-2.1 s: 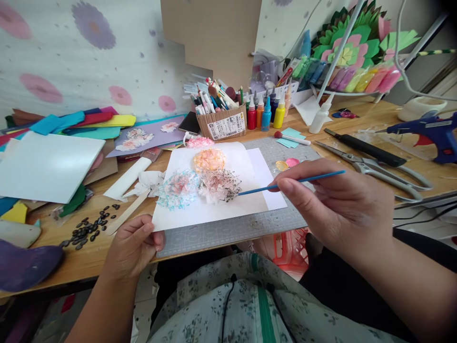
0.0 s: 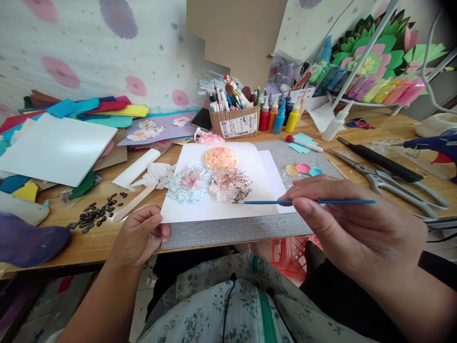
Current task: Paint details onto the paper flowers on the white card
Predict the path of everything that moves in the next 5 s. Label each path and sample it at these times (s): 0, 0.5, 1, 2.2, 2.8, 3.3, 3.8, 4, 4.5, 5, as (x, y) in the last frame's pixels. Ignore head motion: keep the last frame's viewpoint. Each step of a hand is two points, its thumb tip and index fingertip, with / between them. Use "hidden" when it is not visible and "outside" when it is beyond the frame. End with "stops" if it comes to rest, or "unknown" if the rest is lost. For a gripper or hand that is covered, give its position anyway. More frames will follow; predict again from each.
blue paintbrush: (306, 202) (307, 201) (388, 161) (326, 208) (314, 207) (309, 212) (313, 209) (307, 210) (305, 205) (355, 179)
left hand: (165, 216)/(160, 224) (164, 216)/(160, 225) (168, 224)/(160, 232) (166, 226)/(162, 239) (169, 227)/(162, 240) (168, 228)/(162, 239) (169, 227)/(163, 238) (169, 227)/(163, 238) (170, 228)/(163, 238) (172, 242)/(163, 253)
right hand: (295, 204)/(294, 203) (295, 205)/(293, 202) (389, 149)/(386, 155) (329, 211)/(320, 207) (321, 210)/(310, 208) (316, 214)/(306, 214) (314, 217)/(307, 206) (315, 213)/(306, 210) (310, 214)/(306, 208) (389, 172)/(395, 171)

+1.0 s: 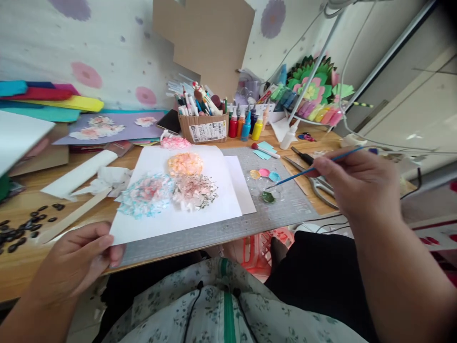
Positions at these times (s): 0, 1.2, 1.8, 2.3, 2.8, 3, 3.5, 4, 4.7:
blue paintbrush: (314, 169) (263, 208) (258, 208) (254, 212) (256, 209) (253, 211) (251, 207) (286, 183) (285, 174)
white card with paper flowers: (179, 188) (182, 188) (182, 188) (181, 188) (182, 188) (181, 188) (180, 187) (176, 190) (165, 184)
left hand: (119, 239)/(109, 250) (116, 241)/(110, 258) (119, 242)/(110, 258) (119, 243)/(111, 257) (120, 242)/(112, 256) (120, 242)/(112, 256) (121, 242)/(112, 256) (123, 258)/(111, 273) (166, 252)/(166, 264)
right hand: (314, 160)/(313, 164) (267, 210)/(258, 208) (265, 210)/(252, 209) (262, 213)/(249, 214) (260, 216)/(249, 207) (260, 213)/(250, 210) (257, 214)/(250, 209) (305, 177)/(307, 177) (301, 163)/(307, 167)

